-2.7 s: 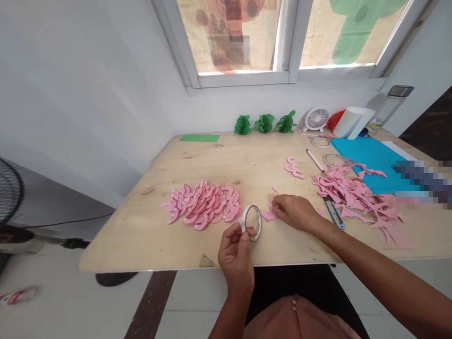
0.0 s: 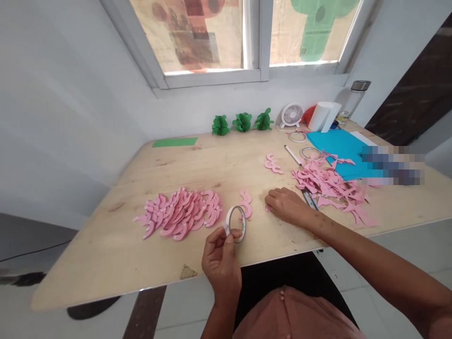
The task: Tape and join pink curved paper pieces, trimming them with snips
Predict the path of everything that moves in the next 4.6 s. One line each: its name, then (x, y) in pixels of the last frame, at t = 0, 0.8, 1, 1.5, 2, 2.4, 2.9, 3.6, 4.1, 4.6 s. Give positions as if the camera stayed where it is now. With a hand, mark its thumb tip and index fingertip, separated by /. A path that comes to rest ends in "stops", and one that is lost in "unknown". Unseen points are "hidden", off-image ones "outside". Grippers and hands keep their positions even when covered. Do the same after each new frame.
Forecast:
white tape roll: (236, 223) (236, 223) (237, 224) (238, 228) (261, 228) (267, 229) (262, 233) (236, 240) stops
pink curved paper piece: hidden hidden hidden hidden (317, 165) (325, 155) (314, 168) (267, 217) (264, 207) (261, 207)
left hand: (232, 236)/(225, 230) (232, 237)/(225, 230) (232, 237)/(225, 230) (234, 239)/(226, 233) (259, 240)/(252, 232) (266, 239)/(260, 232) (260, 244)/(253, 236) (233, 249)/(225, 243) stops
right hand: (270, 205)/(271, 207) (323, 182)/(322, 186) (312, 187)/(310, 188) (310, 177)/(306, 176) (312, 167)/(310, 168) (318, 159)/(316, 159) (313, 164)/(308, 168) (268, 209)/(267, 213) (266, 218)/(266, 216) (266, 219)/(260, 215)

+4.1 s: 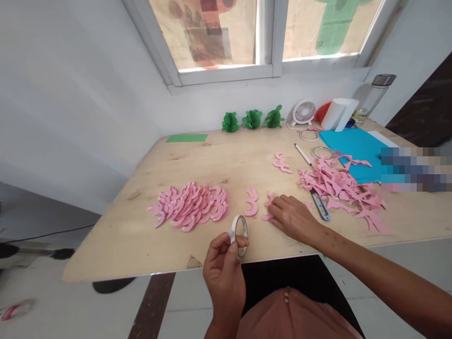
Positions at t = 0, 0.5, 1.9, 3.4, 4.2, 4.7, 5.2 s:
white tape roll: (239, 235) (242, 236) (256, 229) (277, 217) (277, 218) stops
pink curved paper piece: (269, 206) (266, 206) (257, 204) stops
left hand: (237, 244)/(229, 238) (239, 244)/(231, 237) (253, 240)/(244, 231) (279, 233)/(271, 225) (279, 233)/(278, 227) stops
right hand: (271, 217)/(271, 215) (271, 218)/(265, 213) (327, 191)/(324, 183) (378, 194)/(375, 186) (325, 179)/(321, 175) (283, 167)/(285, 163) (282, 166)/(284, 163)

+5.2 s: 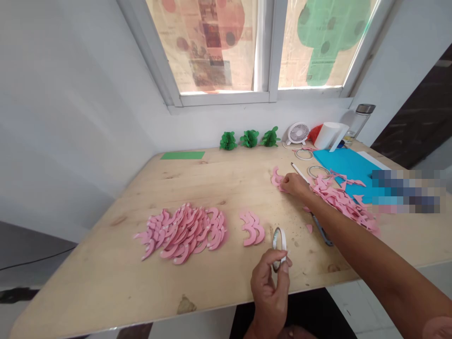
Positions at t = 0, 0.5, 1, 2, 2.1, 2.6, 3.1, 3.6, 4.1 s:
white tape roll: (280, 249) (280, 247) (256, 259) (251, 267) (251, 267) (251, 270) (253, 270) (252, 269) (256, 275)
pink curved paper pieces, thin stack: (278, 179) (307, 189) (289, 239) (281, 242) stops
left hand: (283, 265)/(285, 258) (284, 265)/(286, 258) (257, 282)/(251, 271) (252, 285)/(245, 275) (251, 285)/(245, 276) (251, 288)/(244, 279) (253, 287)/(246, 278) (251, 288)/(246, 277) (256, 293)/(251, 283)
right hand: (281, 186)/(283, 182) (309, 197)/(315, 199) (300, 229)/(294, 235) (295, 192)/(293, 194) (289, 190)/(288, 190) (286, 191)/(285, 186) (282, 190)/(281, 184) (332, 199)/(332, 201) (300, 247)/(298, 250)

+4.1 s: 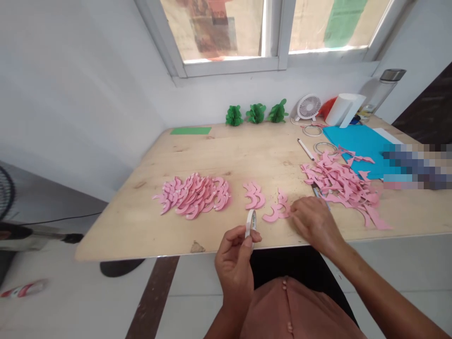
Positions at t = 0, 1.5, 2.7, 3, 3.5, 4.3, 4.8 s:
white tape roll: (251, 226) (259, 221) (271, 229) (278, 227) (287, 237) (291, 242) (290, 242)
pink curved paper pieces, thin stack: (278, 208) (276, 206) (273, 200) stops
left hand: (249, 238)/(246, 231) (259, 232)/(256, 227) (272, 236)/(273, 230) (277, 235)/(278, 228) (284, 236)/(283, 238) (288, 240)/(284, 243) (287, 240)/(283, 243)
right hand: (294, 211)/(293, 214) (278, 229)/(271, 218) (279, 224)/(273, 224) (288, 227)/(279, 230) (297, 229)/(290, 230) (323, 204)/(323, 194) (339, 204)/(339, 208)

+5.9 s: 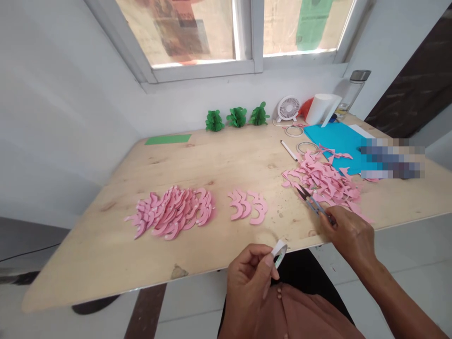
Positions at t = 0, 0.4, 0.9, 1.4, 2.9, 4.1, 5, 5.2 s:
white tape roll: (279, 253) (280, 252) (276, 250) (273, 236) (276, 237) stops
blue thread snips: (312, 203) (307, 201) (306, 193) (309, 195) (288, 236) (288, 232) (285, 238) (286, 238)
left hand: (274, 253)/(272, 255) (277, 250)/(273, 255) (271, 249)/(269, 253) (267, 230)/(267, 234) (272, 237)/(274, 241) (273, 236)/(274, 239) stops
right hand: (321, 214)/(324, 218) (319, 208)/(321, 215) (316, 202)/(318, 205) (321, 206)/(315, 204) (291, 238)/(279, 242) (290, 238)/(279, 237) (287, 245)/(277, 238) (286, 245)/(277, 238)

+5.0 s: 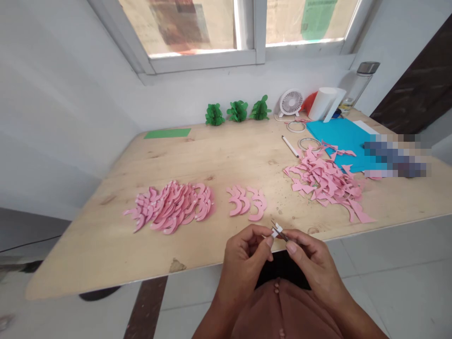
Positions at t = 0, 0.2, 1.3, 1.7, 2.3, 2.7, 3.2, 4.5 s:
white tape roll: (274, 236) (274, 236) (272, 237) (270, 240) (268, 240) (268, 240) (268, 240) (262, 238)
left hand: (274, 237)/(275, 239) (274, 237)/(275, 239) (273, 237)/(273, 240) (273, 236)/(274, 239) (274, 236)/(275, 239) (274, 236)/(274, 239) (274, 238)/(275, 241) (268, 228)/(268, 231)

